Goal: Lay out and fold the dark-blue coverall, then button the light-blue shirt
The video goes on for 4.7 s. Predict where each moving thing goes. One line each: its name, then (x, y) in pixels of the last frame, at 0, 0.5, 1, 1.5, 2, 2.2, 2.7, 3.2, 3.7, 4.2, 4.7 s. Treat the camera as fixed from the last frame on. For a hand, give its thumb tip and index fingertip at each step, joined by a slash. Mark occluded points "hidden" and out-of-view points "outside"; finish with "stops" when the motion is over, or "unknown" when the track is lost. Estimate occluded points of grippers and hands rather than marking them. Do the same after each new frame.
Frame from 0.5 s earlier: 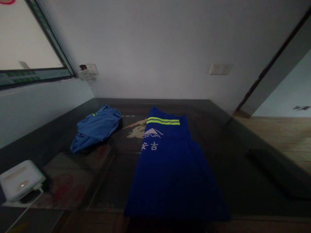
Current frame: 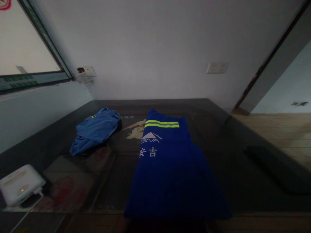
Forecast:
dark-blue coverall: (170, 166) (170, 166) (169, 167) (169, 164) (166, 157) (166, 156) (166, 158) (168, 158) (165, 155) stops

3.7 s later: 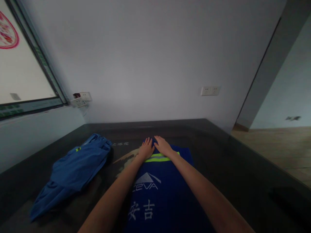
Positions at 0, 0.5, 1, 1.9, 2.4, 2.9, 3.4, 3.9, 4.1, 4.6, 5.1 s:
dark-blue coverall: (166, 194) (166, 187) (165, 189) (165, 186) (165, 186) (165, 188) (164, 188) (165, 188) (165, 189) (165, 191) (167, 190)
left hand: (154, 146)/(152, 139) (146, 142)/(146, 139) (147, 138)/(148, 142) (150, 137)/(152, 136) (151, 139)/(152, 138) (150, 137)/(152, 138) (150, 138)/(152, 138) (152, 138)/(152, 138) (150, 137)/(151, 138) (152, 141)/(151, 135) (160, 150)/(156, 142)
right hand: (155, 143)/(154, 137) (155, 146)/(153, 142) (157, 139)/(157, 138) (151, 138)/(153, 140) (154, 133)/(156, 136) (154, 141)/(154, 142) (156, 134)/(156, 139) (156, 137)/(156, 136) (156, 136)/(157, 134) (161, 140)/(160, 138) (169, 134)/(166, 131)

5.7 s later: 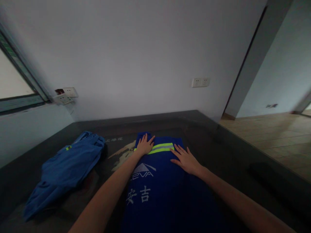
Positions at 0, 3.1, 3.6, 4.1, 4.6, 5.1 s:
dark-blue coverall: (164, 183) (167, 227) (166, 189) (165, 188) (167, 224) outside
left hand: (154, 143)/(154, 136) (110, 203)/(117, 180) (135, 176)/(139, 162) (132, 196)/(127, 170) outside/(119, 198) outside/(141, 227)
right hand: (170, 160)/(169, 150) (242, 213)/(224, 179) (196, 175)/(184, 164) (193, 185)/(181, 177) (206, 213)/(188, 205) outside

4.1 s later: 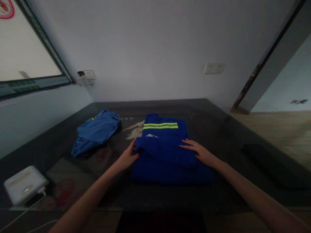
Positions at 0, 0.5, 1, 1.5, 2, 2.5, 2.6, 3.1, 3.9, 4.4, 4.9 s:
dark-blue coverall: (167, 151) (166, 170) (167, 173) (167, 157) (167, 153) (167, 152) (166, 152) (164, 148) (164, 148) (164, 147) (165, 140)
left hand: (142, 152)/(138, 137) (139, 179)/(134, 150) (137, 171)/(149, 164) (144, 119)/(144, 119) (150, 122)/(147, 122) (147, 122)/(147, 121) (147, 121)/(147, 120) (148, 120)/(147, 120) (150, 119)/(150, 116) (157, 130)/(155, 124) (152, 123)/(153, 119)
right hand: (190, 153)/(180, 147) (197, 170)/(183, 163) (200, 183)/(184, 180) (186, 120)/(185, 120) (179, 123)/(179, 125) (181, 123)/(180, 123) (181, 122)/(180, 123) (179, 121)/(180, 122) (182, 121)/(183, 115) (171, 132)/(172, 127) (171, 126)/(171, 122)

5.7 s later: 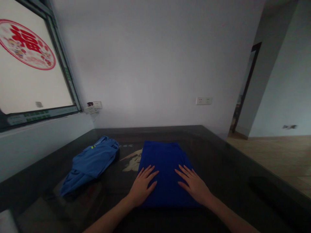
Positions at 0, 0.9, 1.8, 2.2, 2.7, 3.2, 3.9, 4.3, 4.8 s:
dark-blue coverall: (166, 172) (164, 173) (165, 173) (165, 174) (166, 174) (166, 187) (165, 191) (167, 187) (168, 189)
left hand: (156, 182)/(159, 171) (140, 190)/(142, 183) (139, 186)/(141, 183) (139, 181)/(139, 182) (141, 181)/(140, 176) (137, 201)/(135, 188) unknown
right hand: (179, 183)/(175, 170) (189, 162)/(189, 160) (188, 165)/(187, 161) (188, 166)/(188, 161) (187, 166)/(187, 161) (193, 178)/(188, 169) (178, 153)/(178, 148) (183, 151)/(180, 146) (184, 154)/(178, 152)

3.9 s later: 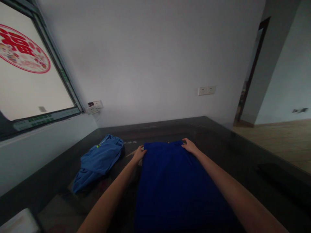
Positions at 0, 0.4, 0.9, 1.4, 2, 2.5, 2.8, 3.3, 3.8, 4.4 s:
right hand: (183, 145)/(182, 141) (188, 143)/(184, 139) (188, 146)/(183, 144) (186, 145)/(184, 141) (184, 146)/(181, 143) (179, 138)/(178, 136) (177, 147)/(177, 143) (176, 147)/(177, 143) (188, 142)/(186, 139) (191, 148)/(192, 150)

